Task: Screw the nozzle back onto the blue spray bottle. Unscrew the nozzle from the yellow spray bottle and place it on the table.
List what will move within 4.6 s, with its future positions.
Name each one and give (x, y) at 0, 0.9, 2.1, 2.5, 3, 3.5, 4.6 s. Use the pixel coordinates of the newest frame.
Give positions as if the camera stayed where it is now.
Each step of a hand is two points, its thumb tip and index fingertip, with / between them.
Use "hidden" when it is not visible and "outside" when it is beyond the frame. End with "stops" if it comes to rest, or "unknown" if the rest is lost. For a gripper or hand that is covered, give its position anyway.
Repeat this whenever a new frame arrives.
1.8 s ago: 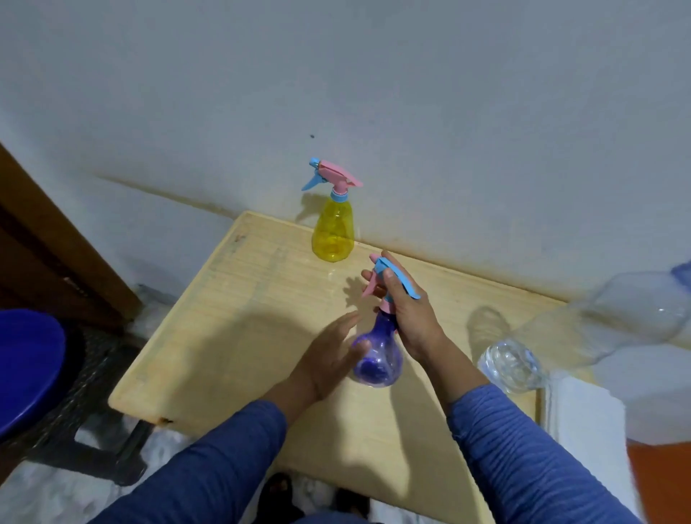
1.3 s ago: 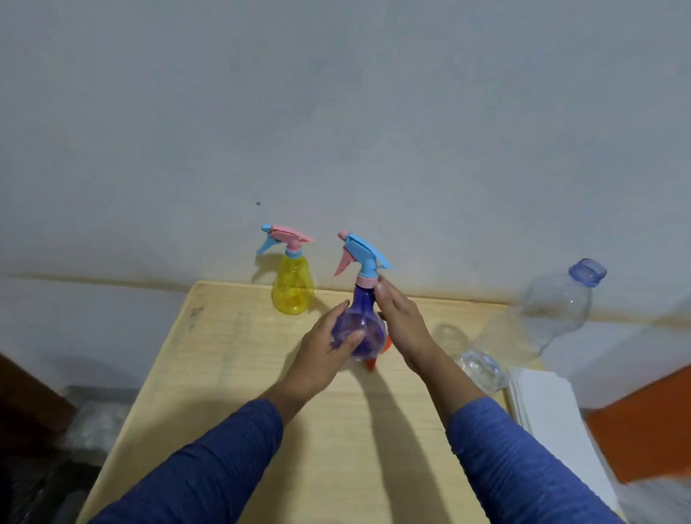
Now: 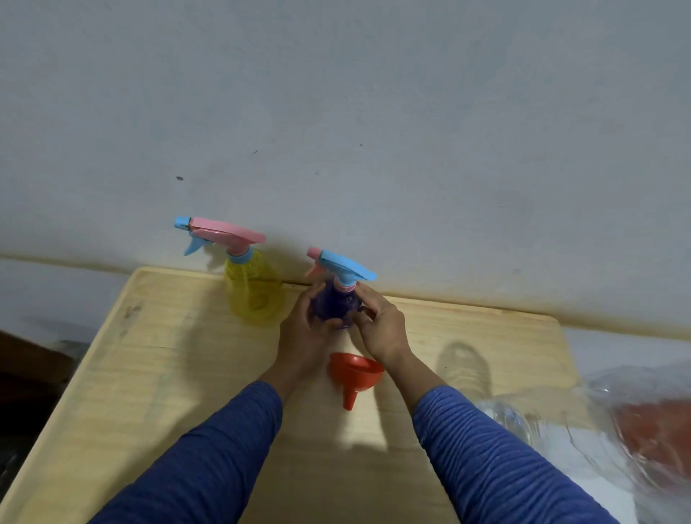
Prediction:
yellow spray bottle: (254, 290) (254, 290) (262, 314) (343, 454) (351, 471) (351, 448) (355, 455)
pink spray nozzle with blue trigger: (225, 234) (225, 234) (232, 243) (353, 418) (365, 483) (375, 488) (385, 476)
left hand: (341, 322)/(327, 286) (302, 325)/(284, 313) (250, 324)/(235, 279) (353, 488)/(335, 420) (369, 502)/(342, 433) (363, 495)/(346, 430) (366, 505)/(348, 430)
right hand: (356, 317)/(350, 283) (346, 323)/(356, 315) (244, 310)/(263, 272) (341, 470)/(395, 438) (365, 473)/(402, 433) (359, 492)/(376, 414) (378, 473)/(384, 396)

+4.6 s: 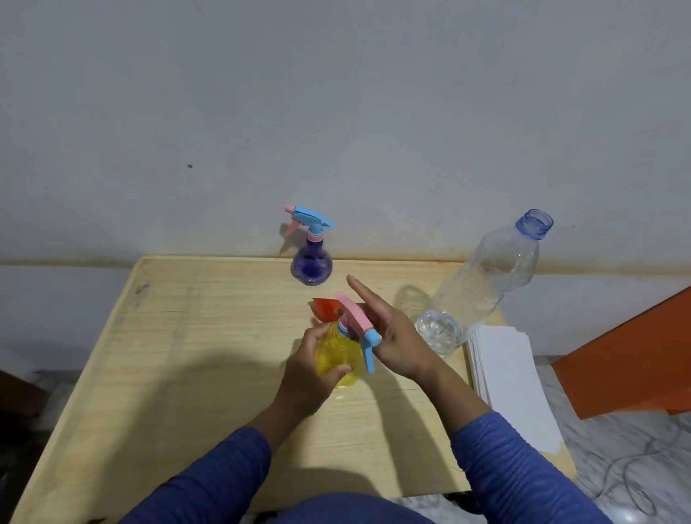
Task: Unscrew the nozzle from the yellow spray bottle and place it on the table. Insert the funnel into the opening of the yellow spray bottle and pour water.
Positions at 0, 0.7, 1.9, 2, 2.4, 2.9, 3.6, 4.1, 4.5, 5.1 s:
pink spray nozzle with blue trigger: (356, 319) (355, 318) (371, 221) (377, 184) (382, 239) (378, 290) (383, 305) stops
red funnel: (326, 309) (326, 309) (326, 309) (326, 309) (326, 309) (326, 309) (339, 311) (344, 272) (364, 281) (350, 311)
right hand: (353, 332)/(351, 278) (361, 338)/(347, 292) (362, 250)/(381, 199) (369, 216)/(389, 168) (382, 256)/(395, 233) (380, 304)/(390, 294) (352, 319)/(345, 303) (359, 275)/(358, 252) (386, 283)/(378, 258) (374, 340)/(368, 316)

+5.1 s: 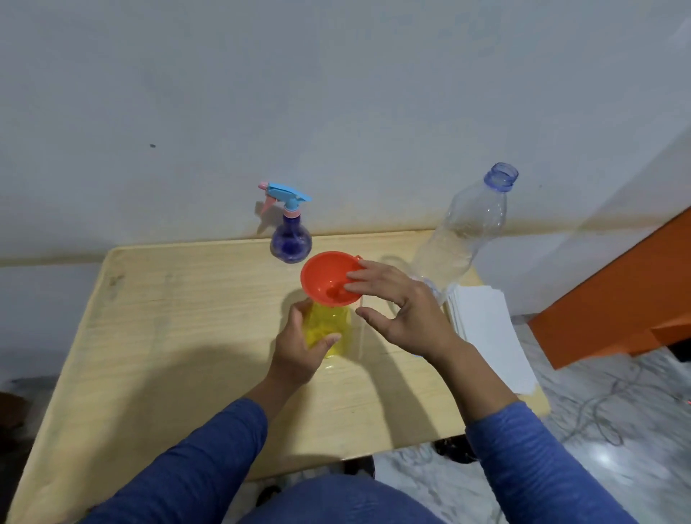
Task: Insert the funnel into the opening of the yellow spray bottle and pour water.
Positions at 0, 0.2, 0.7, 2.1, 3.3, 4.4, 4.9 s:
large clear plastic water bottle: (459, 236) (459, 236) (451, 233) (465, 256) (476, 241) (452, 244) (453, 246)
right hand: (357, 304)/(349, 281) (410, 272)/(435, 237) (423, 235)/(496, 192) (438, 278)/(388, 236) (445, 273)/(386, 244) (429, 248)/(510, 191) (437, 250)/(517, 204)

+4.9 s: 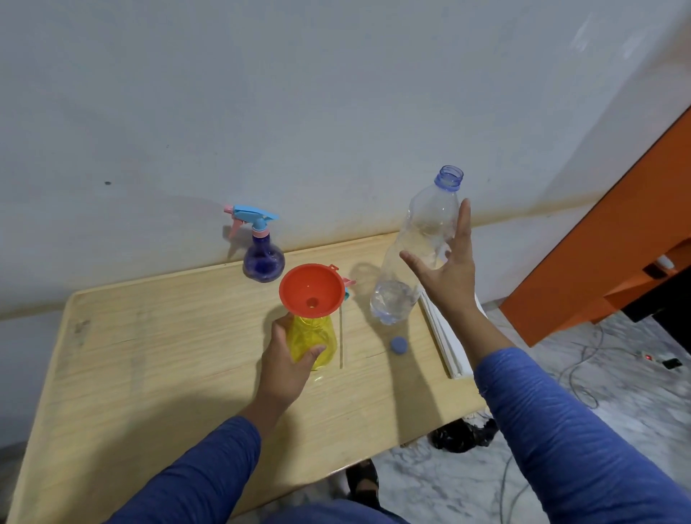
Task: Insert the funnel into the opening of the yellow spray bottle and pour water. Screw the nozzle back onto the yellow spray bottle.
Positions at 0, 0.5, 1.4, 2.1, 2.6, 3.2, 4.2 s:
pink spray nozzle with blue trigger: (348, 285) (348, 285) (348, 285) (348, 285) (348, 285) (331, 273) (321, 173)
red funnel: (312, 291) (312, 291) (309, 284) (296, 273) (291, 296) (285, 298) (285, 298)
right hand: (404, 249)/(468, 198) (318, 327)/(326, 283) (322, 302)/(320, 284) (310, 269)/(304, 265) (299, 293)/(294, 282) (335, 288)/(338, 268) (325, 210)/(345, 162)

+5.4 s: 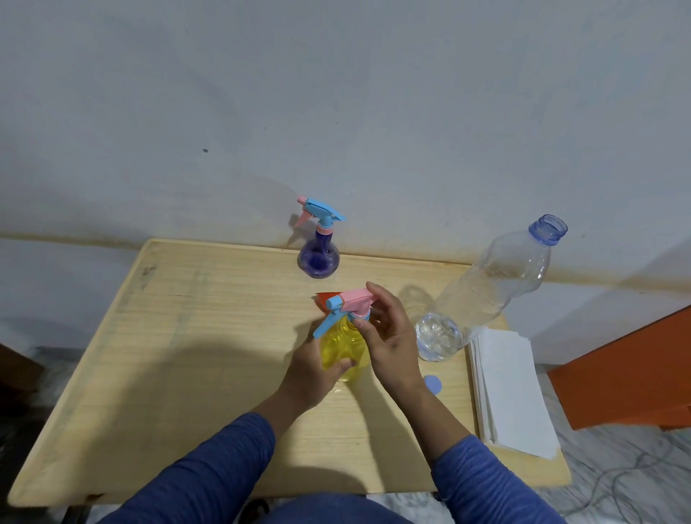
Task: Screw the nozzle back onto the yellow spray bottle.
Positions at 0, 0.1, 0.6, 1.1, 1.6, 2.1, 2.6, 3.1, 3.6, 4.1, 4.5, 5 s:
pink spray nozzle with blue trigger: (354, 301) (352, 299) (355, 299) (356, 301) (354, 296) (362, 300) (364, 302) (362, 302) (363, 303) (363, 301) (366, 300) (382, 262)
left hand: (356, 361)/(334, 323) (352, 362)/(333, 322) (357, 360)/(340, 320) (354, 361)/(339, 320) (351, 361)/(339, 319) (355, 361)/(340, 318) (353, 359)/(339, 319) (355, 361)/(339, 325) (357, 361)/(341, 318) (351, 356)/(338, 320) (353, 359)/(340, 320) (295, 366)/(273, 337)
right hand: (356, 318)/(365, 284) (354, 317)/(364, 281) (346, 321)/(360, 276) (345, 323)/(354, 289) (354, 321)/(351, 274) (354, 327)/(353, 286) (347, 323)/(353, 288) (335, 320)/(367, 272) (348, 325)/(369, 275) (351, 322)/(370, 274) (337, 317)/(394, 268) (364, 265)/(387, 226)

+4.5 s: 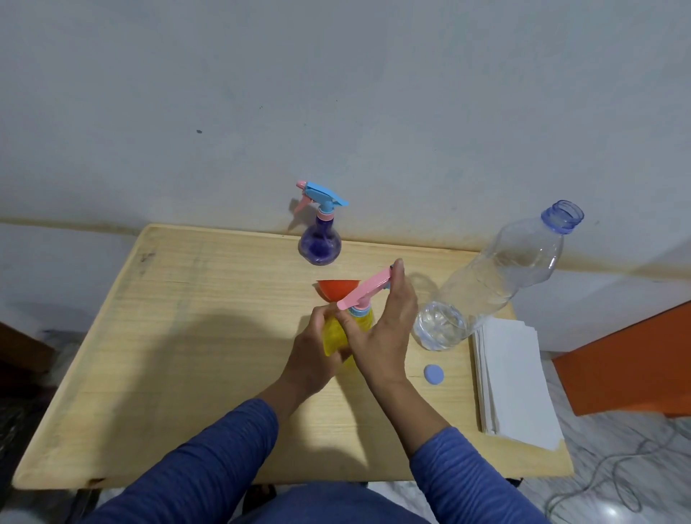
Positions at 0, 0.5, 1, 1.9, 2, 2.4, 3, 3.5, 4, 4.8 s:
yellow spray bottle: (342, 335) (343, 344) (348, 395) (343, 386) (347, 388) (347, 386) (327, 367) (305, 303) (266, 242) (243, 225)
pink spray nozzle with blue trigger: (366, 290) (383, 251) (307, 304) (308, 298) (307, 299) (308, 296) (306, 278) (303, 217) (247, 156) (248, 183)
left hand: (353, 349)/(340, 310) (294, 355)/(272, 326) (219, 369)/(186, 353) (221, 371)/(188, 357) (220, 372)/(188, 356) (220, 370)/(188, 355) (237, 362)/(211, 348) (321, 319)/(285, 279) (264, 249)/(247, 223) (246, 224)/(237, 210)
right hand: (336, 307)/(396, 256) (364, 254)/(389, 212) (303, 298)/(287, 294) (305, 293)/(288, 292) (306, 294)/(290, 303) (309, 293)/(293, 304) (304, 277)/(289, 281) (296, 224)/(302, 190) (281, 240)/(285, 207) (256, 233)/(261, 206)

